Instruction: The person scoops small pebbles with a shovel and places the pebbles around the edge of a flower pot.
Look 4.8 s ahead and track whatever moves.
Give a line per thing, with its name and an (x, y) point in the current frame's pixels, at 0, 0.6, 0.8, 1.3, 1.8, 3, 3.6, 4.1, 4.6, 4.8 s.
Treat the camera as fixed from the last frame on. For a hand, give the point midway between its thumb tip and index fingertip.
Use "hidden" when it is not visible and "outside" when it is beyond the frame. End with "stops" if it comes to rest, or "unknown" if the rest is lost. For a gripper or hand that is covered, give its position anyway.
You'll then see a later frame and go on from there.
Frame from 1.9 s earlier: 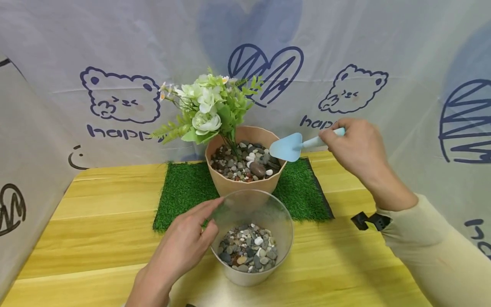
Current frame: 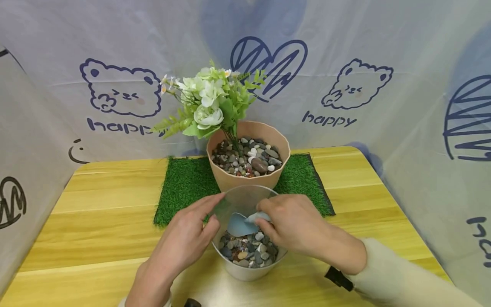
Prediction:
light blue garden shovel: (250, 220) (256, 232) (266, 217) (269, 234) (267, 234) (262, 238) (264, 233) (267, 230) (275, 221) (288, 194)
scoop of white, tan and gray pebbles: hidden hidden hidden hidden hidden (239, 255) (235, 251) (232, 244) (238, 233) (249, 201)
right hand: (257, 215) (264, 224) (273, 215) (275, 221) (270, 223) (270, 220) (278, 212) (289, 209) (299, 199) (314, 178)

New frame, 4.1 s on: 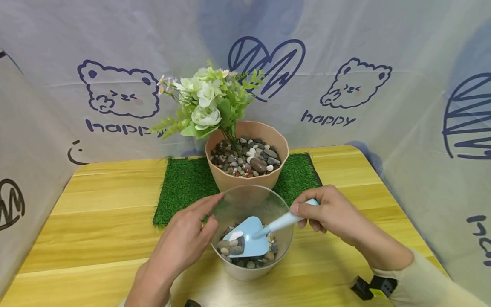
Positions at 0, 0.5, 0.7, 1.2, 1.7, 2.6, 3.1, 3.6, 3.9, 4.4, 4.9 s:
light blue garden shovel: (265, 230) (273, 221) (287, 194) (295, 138) (284, 133) (283, 134) (290, 152) (262, 219) (256, 221) (252, 221) (257, 215)
scoop of white, tan and gray pebbles: (231, 245) (236, 233) (247, 201) (267, 137) (263, 137) hidden hidden hidden hidden hidden hidden
right hand: (288, 209) (297, 199) (312, 178) (312, 130) (295, 128) (293, 134) (309, 150) (272, 213) (263, 217) (261, 218) (265, 213)

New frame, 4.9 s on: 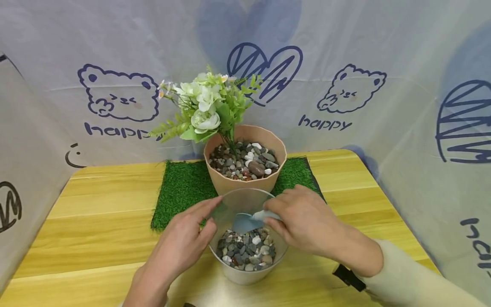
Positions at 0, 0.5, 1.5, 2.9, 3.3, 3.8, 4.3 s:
light blue garden shovel: (255, 217) (257, 232) (260, 244) (261, 237) (265, 232) (280, 222) (305, 170)
scoop of gray pebbles: hidden hidden hidden (228, 254) (230, 246) (242, 232) (266, 173)
right hand: (264, 216) (264, 225) (264, 229) (282, 215) (289, 209) (304, 202) (330, 159)

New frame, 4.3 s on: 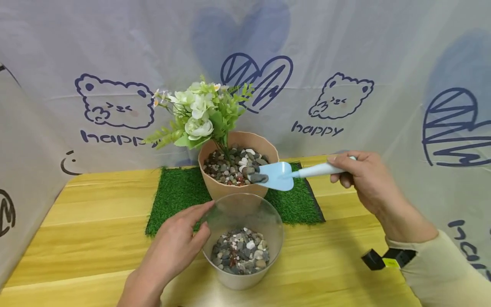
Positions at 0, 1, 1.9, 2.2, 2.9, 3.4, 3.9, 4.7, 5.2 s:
light blue garden shovel: (296, 174) (293, 147) (278, 166) (258, 216) (246, 231) (252, 233) (257, 235) (255, 240) (255, 244)
right hand: (320, 163) (307, 140) (292, 157) (269, 211) (257, 222) (256, 220) (256, 220) (257, 222) (260, 222)

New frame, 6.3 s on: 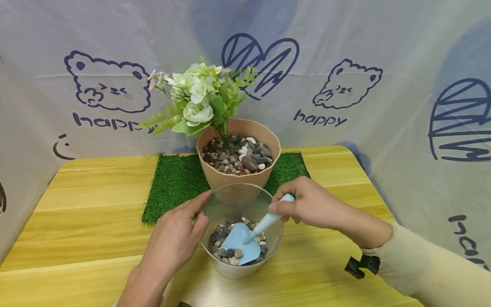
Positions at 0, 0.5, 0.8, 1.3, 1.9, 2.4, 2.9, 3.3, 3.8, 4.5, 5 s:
light blue garden shovel: (252, 235) (251, 231) (253, 229) (262, 222) (279, 197) (299, 150) (297, 140) (288, 132) (290, 132) (248, 216) (239, 217)
scoop of gray and cream pebbles: (229, 255) (225, 248) (225, 246) (231, 237) (246, 206) (267, 153) (268, 155) hidden hidden hidden hidden
right hand: (269, 207) (275, 205) (278, 203) (285, 199) (306, 178) (321, 136) (311, 124) (299, 116) (305, 120) (260, 205) (249, 212)

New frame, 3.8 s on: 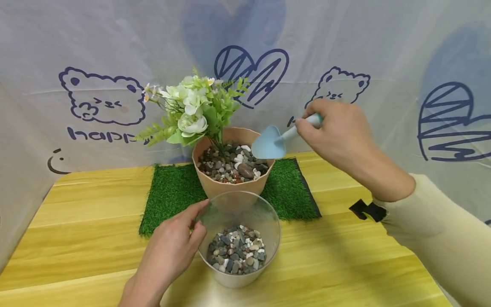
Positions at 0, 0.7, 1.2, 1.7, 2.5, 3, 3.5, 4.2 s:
light blue garden shovel: (283, 138) (245, 222) (236, 224) (237, 232) (244, 240) (241, 242) (241, 249) (244, 245)
right hand: (297, 126) (256, 211) (245, 219) (243, 221) (252, 224) (249, 228) (248, 235) (258, 224)

